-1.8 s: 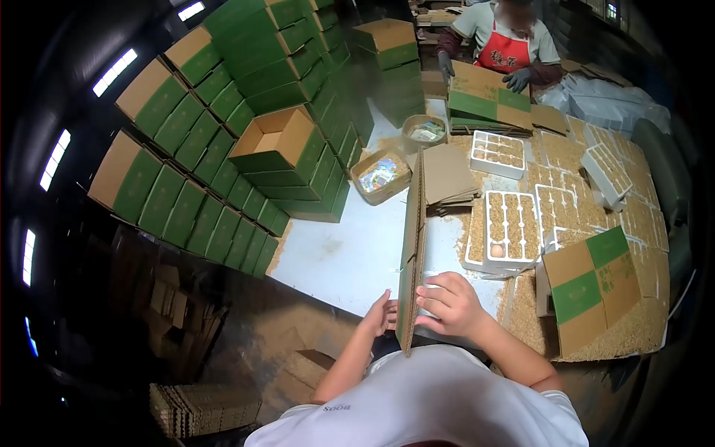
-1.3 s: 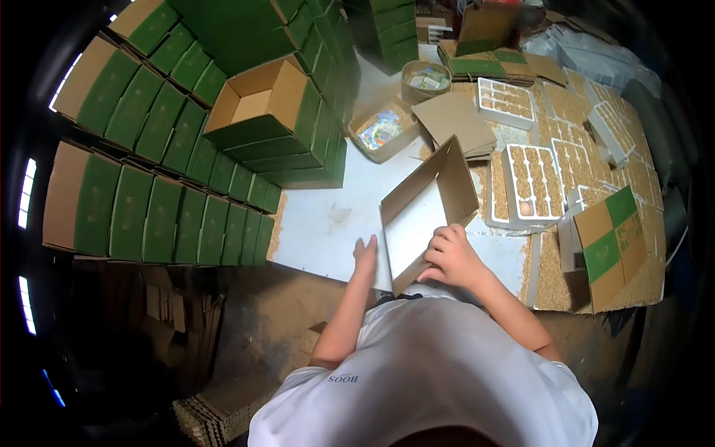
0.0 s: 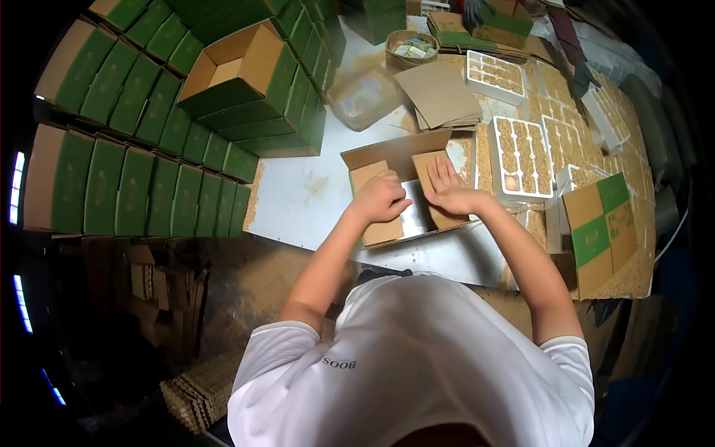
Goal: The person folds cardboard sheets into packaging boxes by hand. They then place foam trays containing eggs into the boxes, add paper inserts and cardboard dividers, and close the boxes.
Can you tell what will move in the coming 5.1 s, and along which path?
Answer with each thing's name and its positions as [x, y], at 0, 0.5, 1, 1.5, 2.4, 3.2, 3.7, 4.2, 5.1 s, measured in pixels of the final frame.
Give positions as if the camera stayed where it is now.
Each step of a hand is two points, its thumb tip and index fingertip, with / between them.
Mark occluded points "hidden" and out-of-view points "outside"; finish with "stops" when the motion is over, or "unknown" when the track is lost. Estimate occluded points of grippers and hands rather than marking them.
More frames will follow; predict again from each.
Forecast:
green and brown cardboard box: [407, 190] [409, 198] [415, 185] [410, 182] [417, 179] [412, 226] [411, 224] [412, 221] [433, 220]
white foam egg tray: [521, 159] [521, 159] [521, 159] [521, 159] [521, 159] [521, 159] [521, 159] [513, 174] [448, 179]
left hand: [406, 203]/[397, 201] [380, 194]/[371, 173] [381, 186]/[385, 170] [376, 195]/[380, 172] [362, 229]/[355, 213] [365, 213]/[369, 207] [368, 221]/[367, 200] [370, 211]/[368, 199] [392, 160]/[400, 160]
right hand: [425, 194]/[434, 169] [449, 183]/[445, 168] [449, 201]/[472, 167] [438, 183]/[460, 180] [488, 193]/[460, 185] [470, 233]/[454, 235] [519, 194]/[506, 200] [512, 203]/[505, 197] [494, 211]/[486, 198]

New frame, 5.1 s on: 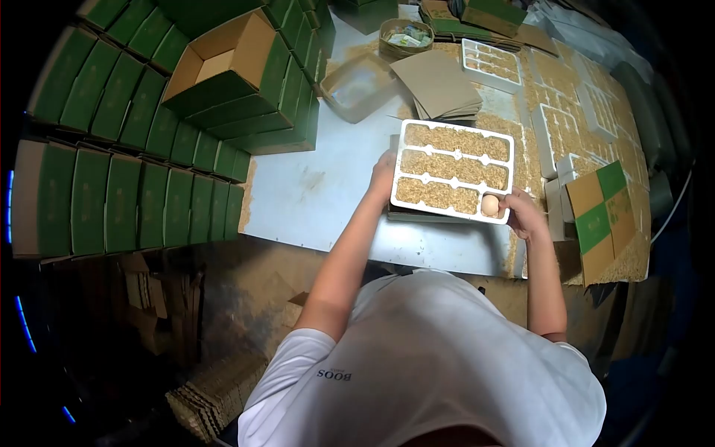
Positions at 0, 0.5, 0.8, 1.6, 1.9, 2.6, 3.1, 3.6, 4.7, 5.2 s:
green and brown cardboard box: [438, 212] [433, 208] [439, 178] stops
white foam egg tray: [452, 171] [440, 169] [436, 181] stops
small printed paper insert: hidden hidden hidden hidden hidden [353, 84] [392, 95] [434, 111] hidden hidden
plain cardboard divider sheet: [435, 83] [435, 83] [435, 83] [435, 83] [435, 83] [435, 83] [435, 83] [441, 78] [449, 79] [455, 77]
left hand: [395, 153]/[402, 152] [386, 152]/[398, 153] [389, 153]/[397, 152] [371, 128]/[365, 124] [362, 100]/[351, 91] [353, 83]/[348, 79] [410, 86]/[412, 82] [431, 97]/[437, 94] [451, 127]/[453, 104] [457, 120]/[457, 112]
right hand: [503, 203]/[493, 189] [489, 184]/[483, 187] [482, 182]/[478, 181] [446, 190]/[445, 172] [514, 326]/[519, 319] [439, 394]/[439, 391] [443, 385]/[442, 383] [437, 384]/[436, 383] [430, 368]/[427, 369] [438, 366]/[434, 368]

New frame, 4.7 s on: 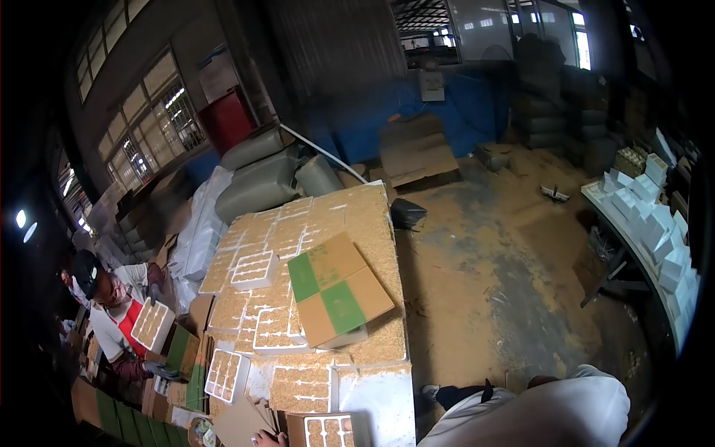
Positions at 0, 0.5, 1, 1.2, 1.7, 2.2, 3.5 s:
green and brown cardboard box: [322, 430] [322, 430] [322, 430] [322, 430] [322, 430] [322, 430] outside
plain cardboard divider sheet: [241, 425] [240, 422] [204, 432] [217, 444] [289, 395] [332, 427] outside
left hand: [282, 435]/[262, 430] [276, 432]/[269, 430] outside outside outside outside outside
right hand: [514, 386]/[517, 386] [511, 377]/[516, 377] [476, 343]/[482, 341] [376, 354]/[379, 353] [314, 380]/[313, 382] [333, 404]/[330, 403] [343, 430]/[324, 408]

